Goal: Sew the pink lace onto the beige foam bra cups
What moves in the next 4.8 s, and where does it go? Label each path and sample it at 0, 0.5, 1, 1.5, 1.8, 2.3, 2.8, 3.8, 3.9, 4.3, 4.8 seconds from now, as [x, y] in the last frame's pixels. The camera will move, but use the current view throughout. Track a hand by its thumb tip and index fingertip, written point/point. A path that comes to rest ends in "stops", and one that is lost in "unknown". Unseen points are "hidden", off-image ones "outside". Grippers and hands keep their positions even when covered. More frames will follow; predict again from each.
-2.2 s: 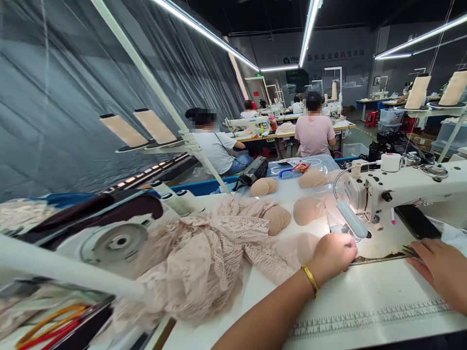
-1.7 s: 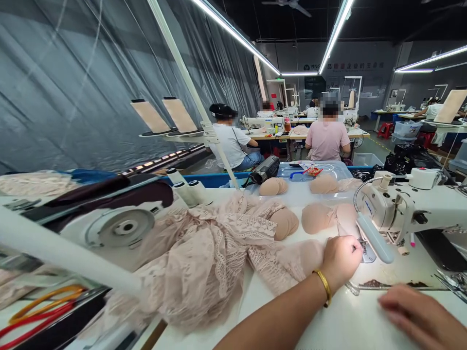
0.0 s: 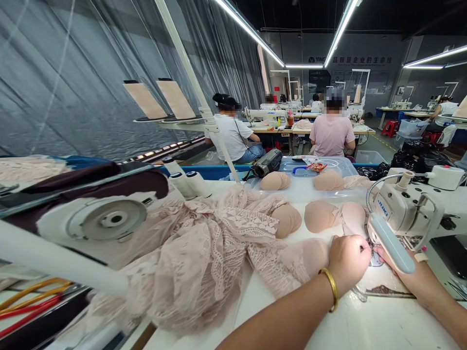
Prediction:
beige foam bra cup with mesh lining: [315, 257] [315, 257] [315, 257] [336, 271] [348, 273] [356, 277] [362, 276] [361, 271] [362, 271] [362, 269] [357, 247]
left hand: [363, 251]/[370, 258] [363, 251]/[371, 259] [349, 244]/[360, 250] [335, 290]/[332, 275] [351, 287]/[343, 279] [361, 282]/[355, 286] [362, 281]/[358, 285] [359, 262]/[359, 264] [360, 261]/[360, 262] [364, 265]/[365, 261] [360, 253]/[357, 253]
right hand: [376, 248]/[379, 247] [377, 251]/[377, 253] [399, 256]/[398, 252] [419, 278]/[411, 270] [376, 310]/[356, 299] [385, 287]/[369, 285] [391, 286]/[372, 283] [386, 268]/[381, 281] [387, 268]/[381, 279] [389, 274]/[381, 284] [388, 269]/[378, 276]

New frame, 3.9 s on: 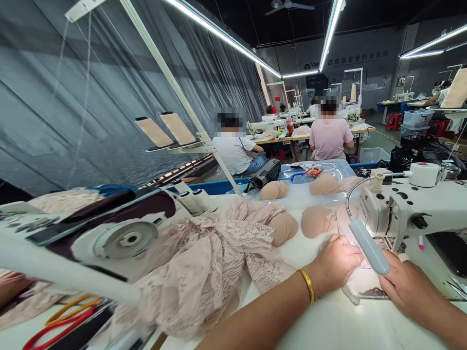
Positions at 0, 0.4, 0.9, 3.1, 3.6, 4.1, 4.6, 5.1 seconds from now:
beige foam bra cup with mesh lining: [362, 274] [362, 271] [356, 250] outside outside outside outside outside
left hand: [356, 264]/[357, 265] [359, 268]/[362, 264] [356, 255]/[355, 256] [366, 345]/[382, 345] outside outside outside outside

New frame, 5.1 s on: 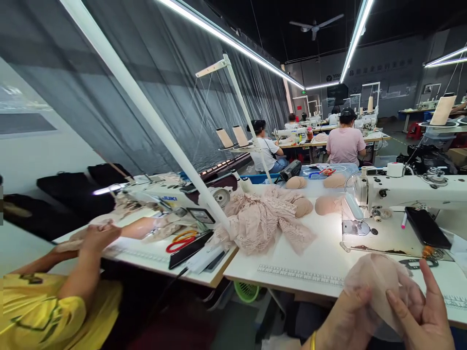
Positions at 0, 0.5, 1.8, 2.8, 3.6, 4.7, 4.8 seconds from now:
beige foam bra cup with mesh lining: [379, 287] [380, 291] [357, 262] [351, 257] [360, 246] [358, 242] [357, 240]
pink lace piece: hidden hidden hidden [352, 255] [365, 255] [364, 255] [362, 252]
left hand: [368, 285]/[385, 278] [358, 260]/[363, 255] [346, 235]/[350, 239] [348, 266]/[354, 264] [353, 258]/[355, 261] [349, 246]/[349, 249] [347, 244]/[345, 246]
right hand: [389, 290]/[420, 265] [395, 293]/[412, 267] [369, 261]/[380, 246] [368, 269]/[364, 256] [369, 236]/[362, 246] stops

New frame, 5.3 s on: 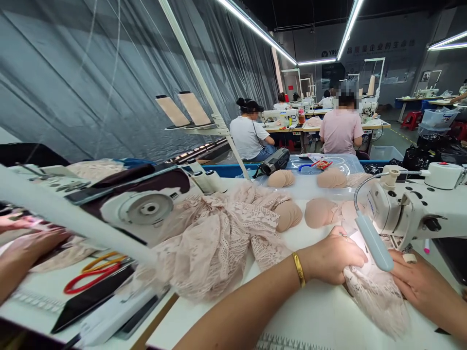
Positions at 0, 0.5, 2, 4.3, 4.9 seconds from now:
beige foam bra cup with mesh lining: [369, 270] [368, 265] [368, 261] [365, 254] [361, 252]
pink lace piece: [375, 289] [373, 277] [369, 264] [366, 257] [362, 254]
left hand: [346, 269]/[351, 275] [344, 263]/[365, 266] [347, 267]/[362, 274] [353, 264]/[351, 266] [366, 289]/[355, 283]
right hand: [394, 271]/[380, 273] [394, 262]/[381, 254] [387, 268]/[371, 263] [391, 266]/[379, 253] [388, 284]/[377, 286]

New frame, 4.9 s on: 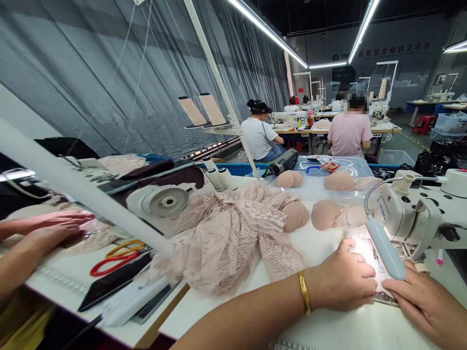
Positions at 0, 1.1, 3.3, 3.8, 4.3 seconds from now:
beige foam bra cup with mesh lining: [369, 258] [356, 231] hidden hidden hidden
pink lace piece: [370, 260] [356, 231] hidden hidden hidden
sheer pink mesh piece: hidden hidden [223, 215] [209, 169] [314, 335]
left hand: [374, 296]/[361, 289] [349, 192]/[348, 197] [246, 208]/[244, 199] [185, 132]/[189, 121] [350, 342]/[351, 273]
right hand: [397, 294]/[385, 294] [394, 272]/[381, 260] unknown

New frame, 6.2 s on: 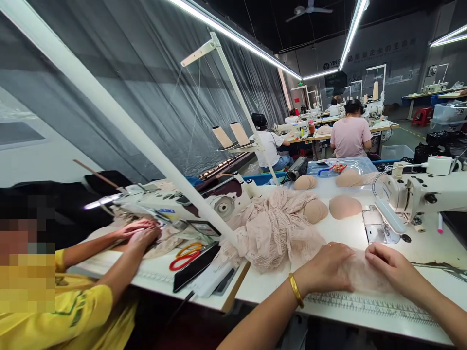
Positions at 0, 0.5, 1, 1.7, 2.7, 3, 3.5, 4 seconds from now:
sheer pink mesh piece: [363, 272] [366, 272] [363, 266] [383, 281] [359, 232] [355, 232] [357, 230] [373, 241]
beige foam bra cup: [345, 206] [345, 206] [348, 205] [364, 272] [377, 243] stops
left hand: [355, 292]/[359, 260] [359, 246]/[353, 247] [348, 205]/[344, 201] [373, 262]/[369, 238] [373, 249]/[371, 253] [376, 249]/[377, 251] [375, 246]/[376, 249] [376, 236]/[374, 240]
right hand: [364, 255]/[369, 269] [371, 247]/[376, 258] [373, 238]/[377, 254] [375, 252]/[373, 256] [405, 253]/[384, 250] [405, 251]/[389, 250] [403, 248]/[393, 253] [402, 246]/[393, 252]

